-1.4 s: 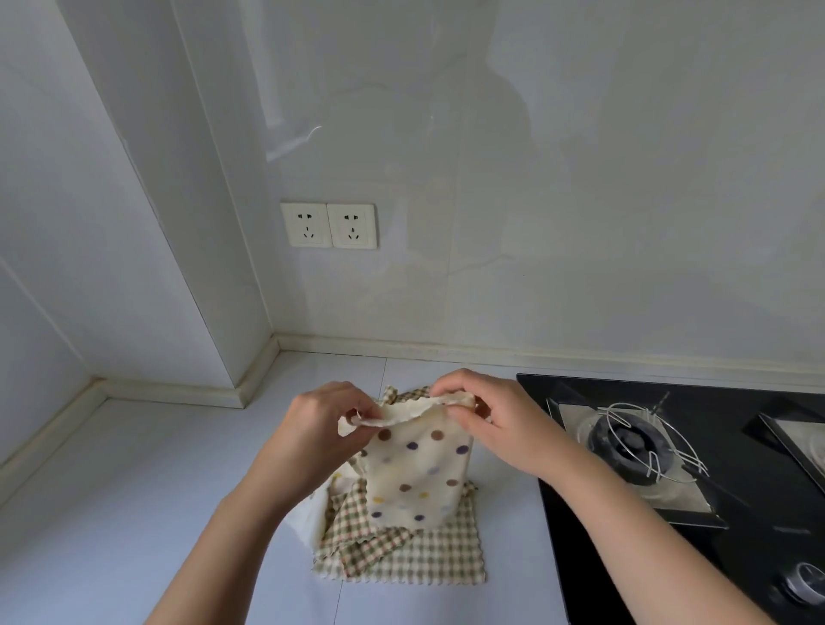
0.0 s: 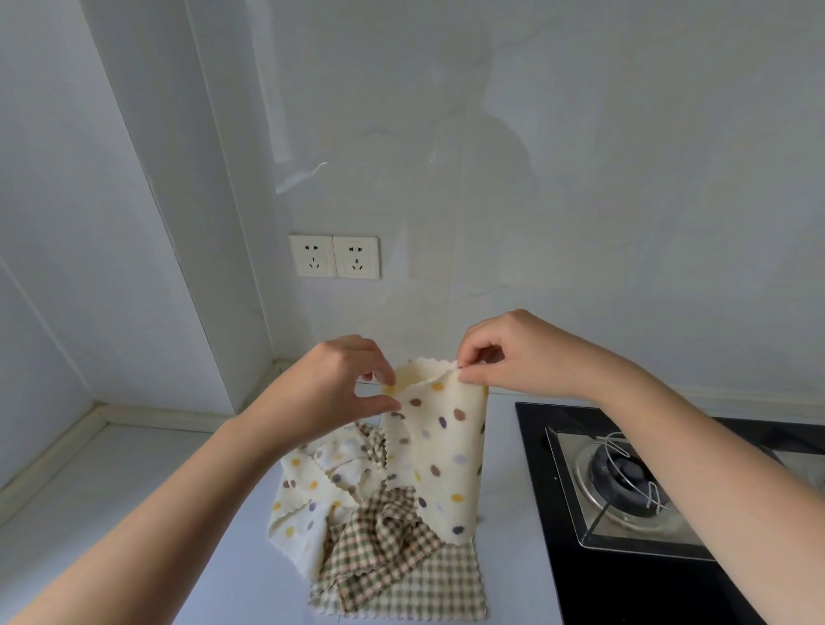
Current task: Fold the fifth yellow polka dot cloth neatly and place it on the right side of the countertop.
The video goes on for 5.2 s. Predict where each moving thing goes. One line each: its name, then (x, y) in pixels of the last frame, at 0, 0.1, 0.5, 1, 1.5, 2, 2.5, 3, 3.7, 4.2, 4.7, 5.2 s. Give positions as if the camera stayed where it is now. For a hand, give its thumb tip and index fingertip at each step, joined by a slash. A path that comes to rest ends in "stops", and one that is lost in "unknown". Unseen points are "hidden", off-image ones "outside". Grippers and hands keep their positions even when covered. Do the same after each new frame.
cream polka dot cloth: (441, 445) (442, 445) (411, 430) (415, 389) (429, 444) (427, 454) (438, 412) (444, 445) (442, 447) (457, 471) (451, 434) (455, 422)
left hand: (402, 407)/(391, 390) (399, 397)/(389, 391) (382, 355)/(388, 348) (387, 299)/(396, 315) (405, 380)/(414, 398) (413, 400)/(425, 426) (398, 384)/(413, 407) (427, 431)/(419, 426) (409, 429)/(411, 402) (432, 476)/(425, 481) (420, 436)/(417, 418) (439, 412)/(431, 435)
right hand: (456, 375)/(460, 381) (460, 372)/(464, 377) (471, 371)/(481, 378) (454, 344)/(444, 339) (459, 392)/(446, 397) (462, 399)/(447, 400) (482, 396)/(464, 396) (445, 420)/(431, 368) (459, 411)/(458, 411) (454, 385)/(453, 405) (480, 366)/(481, 391) (503, 366)/(492, 383)

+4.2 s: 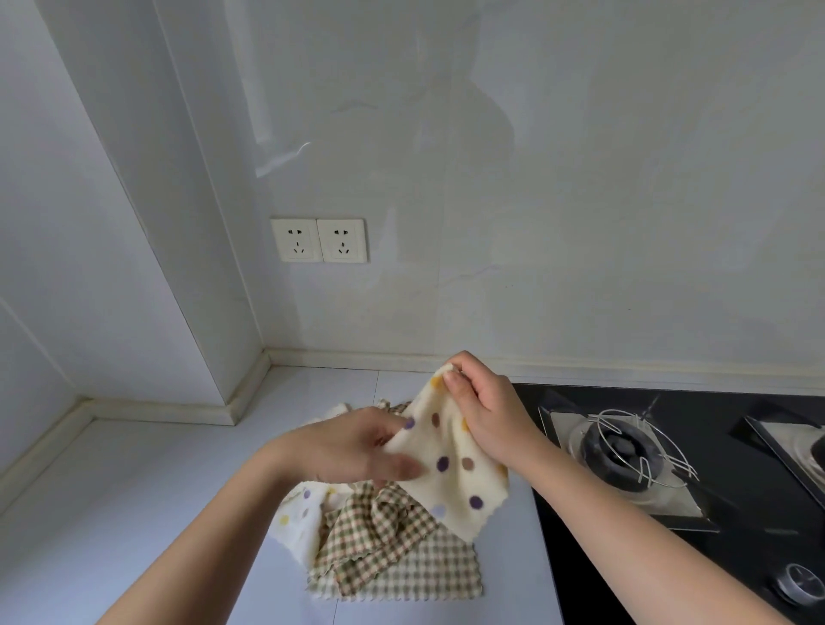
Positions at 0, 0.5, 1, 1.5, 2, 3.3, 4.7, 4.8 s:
cream polka dot cloth: (449, 457) (443, 420) (447, 406) (438, 415) (464, 418) outside outside outside
left hand: (423, 464)/(416, 468) (411, 423)/(407, 404) (430, 397)/(422, 420) (403, 370)/(420, 396) (436, 378)/(448, 392) outside outside outside
right hand: (444, 370)/(444, 391) (471, 349)/(472, 375) (495, 349)/(484, 366) (469, 357)/(472, 384) (492, 378)/(481, 395) outside outside outside

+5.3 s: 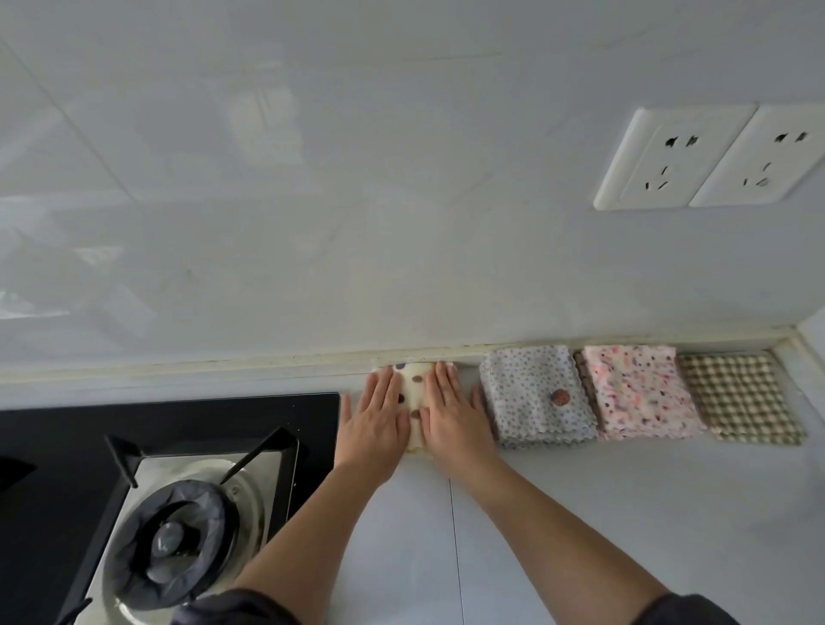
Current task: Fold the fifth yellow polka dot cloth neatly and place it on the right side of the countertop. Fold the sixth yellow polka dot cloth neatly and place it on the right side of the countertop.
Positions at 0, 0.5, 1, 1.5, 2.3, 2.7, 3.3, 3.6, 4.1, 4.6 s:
left hand: (403, 404)/(392, 368) (259, 594)/(263, 538) outside outside outside outside outside outside outside outside
right hand: (423, 405)/(433, 376) (332, 562)/(337, 505) outside outside outside outside outside outside outside outside

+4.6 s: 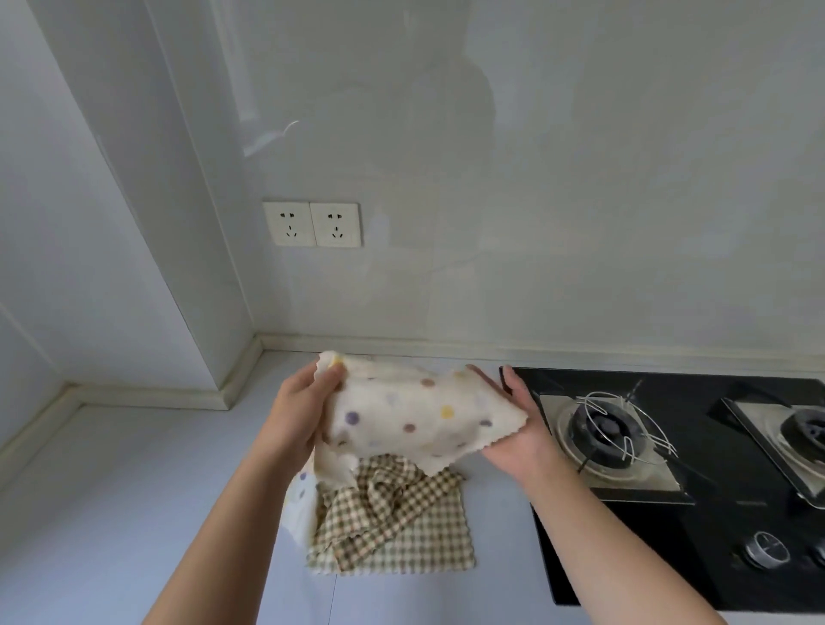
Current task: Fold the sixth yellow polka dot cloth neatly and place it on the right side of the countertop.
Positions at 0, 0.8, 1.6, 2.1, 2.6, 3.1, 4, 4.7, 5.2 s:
cream polka dot cloth: (406, 415) (402, 428) (409, 427) (405, 405) (426, 430) (430, 450) (422, 436) (428, 437) (440, 420)
left hand: (340, 364)/(350, 378) (329, 398)/(349, 401) (295, 409)/(326, 391) (300, 390)/(319, 403) (436, 444)/(437, 416) (438, 422)/(437, 404) (438, 399)/(428, 402) (429, 409)/(429, 374) (403, 383)/(383, 378)
right hand: (489, 368)/(454, 376) (459, 413)/(447, 420) (506, 391)/(474, 373) (518, 380)/(508, 391) (441, 386)/(424, 358) (461, 397)/(463, 394) (465, 396)/(490, 392) (464, 388)/(464, 385) (473, 357)/(479, 360)

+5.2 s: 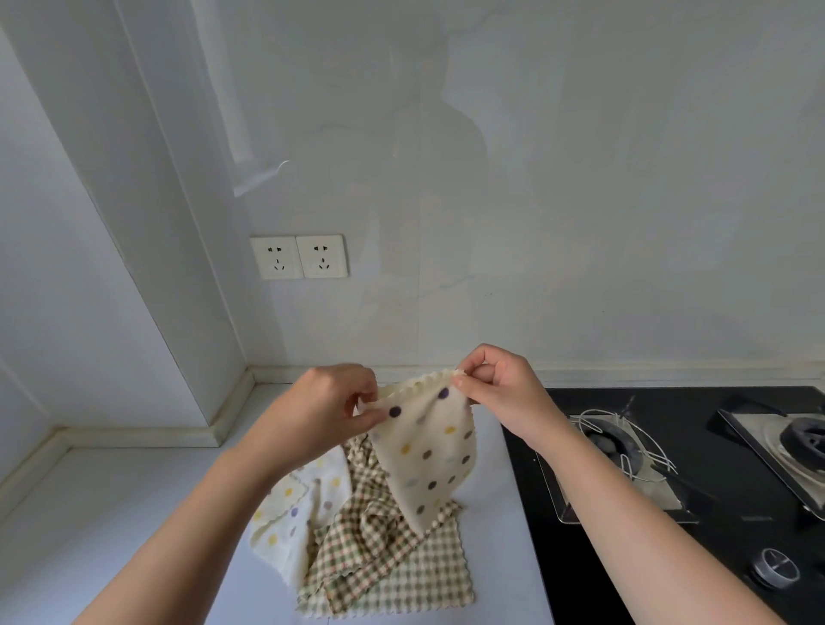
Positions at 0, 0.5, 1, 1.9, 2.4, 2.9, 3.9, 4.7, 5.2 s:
cream polka dot cloth: (425, 445) (399, 392) (423, 400) (417, 440) (414, 468) (410, 441) (392, 419) (401, 459) (400, 465)
left hand: (384, 409)/(364, 405) (365, 319)/(369, 311) (399, 412)/(411, 405) (387, 409)/(371, 393) (428, 416)/(412, 391) (384, 437)/(388, 435) (320, 379)/(327, 387) (389, 395)/(382, 424) (381, 403)/(376, 434)
right hand: (455, 379)/(461, 382) (441, 347)/(437, 354) (467, 335)/(467, 342) (448, 406)/(455, 382) (423, 431)/(428, 432) (439, 435)/(432, 395) (461, 398)/(448, 423) (408, 410)/(428, 418) (394, 417)/(410, 427)

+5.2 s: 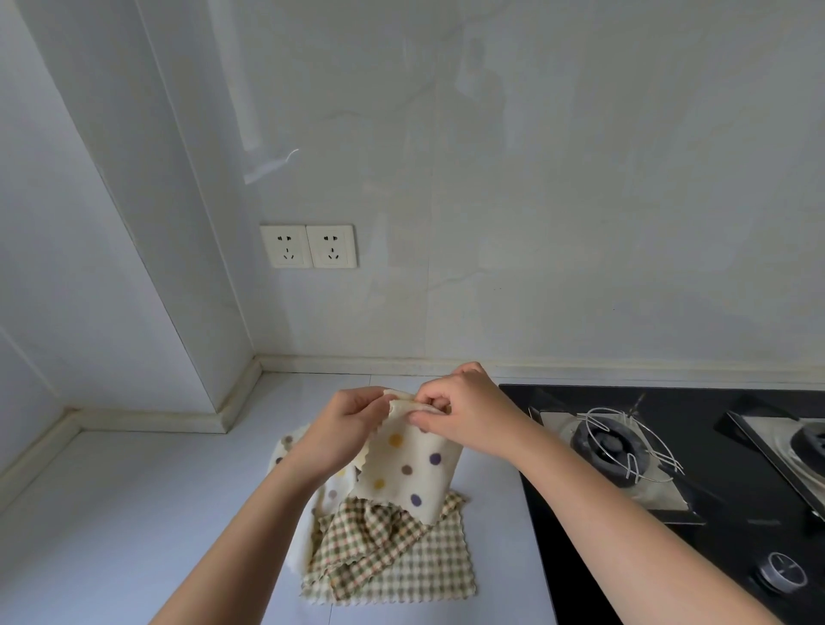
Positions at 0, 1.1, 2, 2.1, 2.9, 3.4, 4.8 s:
cream polka dot cloth: (407, 457) (406, 418) (407, 413) (413, 415) (452, 409) (616, 429) outside
left hand: (389, 395)/(384, 426) (376, 384)/(391, 388) (399, 387)/(397, 390) (411, 385)/(402, 392) (416, 366)/(424, 393) (573, 373)/(580, 400) outside
right hand: (402, 409)/(418, 420) (428, 420)/(442, 409) (434, 396)/(432, 394) (434, 397)/(436, 402) (479, 362)/(472, 383) (641, 398)/(619, 403) outside

